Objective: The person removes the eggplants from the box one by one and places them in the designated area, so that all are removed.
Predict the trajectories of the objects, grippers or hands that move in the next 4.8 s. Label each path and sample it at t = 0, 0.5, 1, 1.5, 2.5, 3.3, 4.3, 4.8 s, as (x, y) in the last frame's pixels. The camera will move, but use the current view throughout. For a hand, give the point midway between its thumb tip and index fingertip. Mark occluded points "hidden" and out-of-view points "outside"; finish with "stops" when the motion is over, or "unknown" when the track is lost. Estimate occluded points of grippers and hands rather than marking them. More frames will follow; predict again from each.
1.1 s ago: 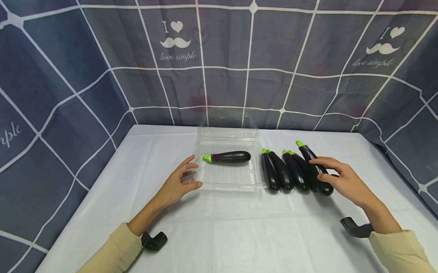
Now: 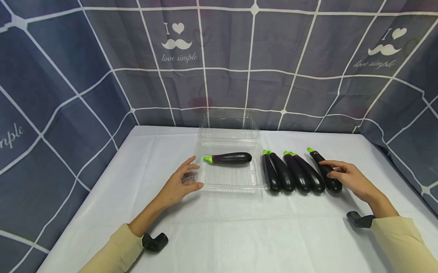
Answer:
right hand: (325, 169) (321, 169) (321, 168) (324, 166) (302, 159) (250, 159) (227, 158) (225, 164)

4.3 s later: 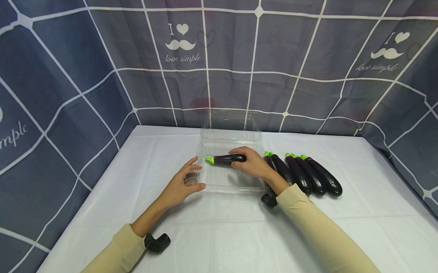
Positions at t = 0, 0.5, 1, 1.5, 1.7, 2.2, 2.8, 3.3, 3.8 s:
dark purple eggplant with green stem: (230, 159) (229, 165) (229, 169) (229, 167) (228, 165) (232, 166) (234, 162) (236, 159) (238, 156)
right hand: (229, 159) (227, 165) (227, 172) (227, 170) (227, 169) (227, 167) (230, 163) (230, 161) (234, 157)

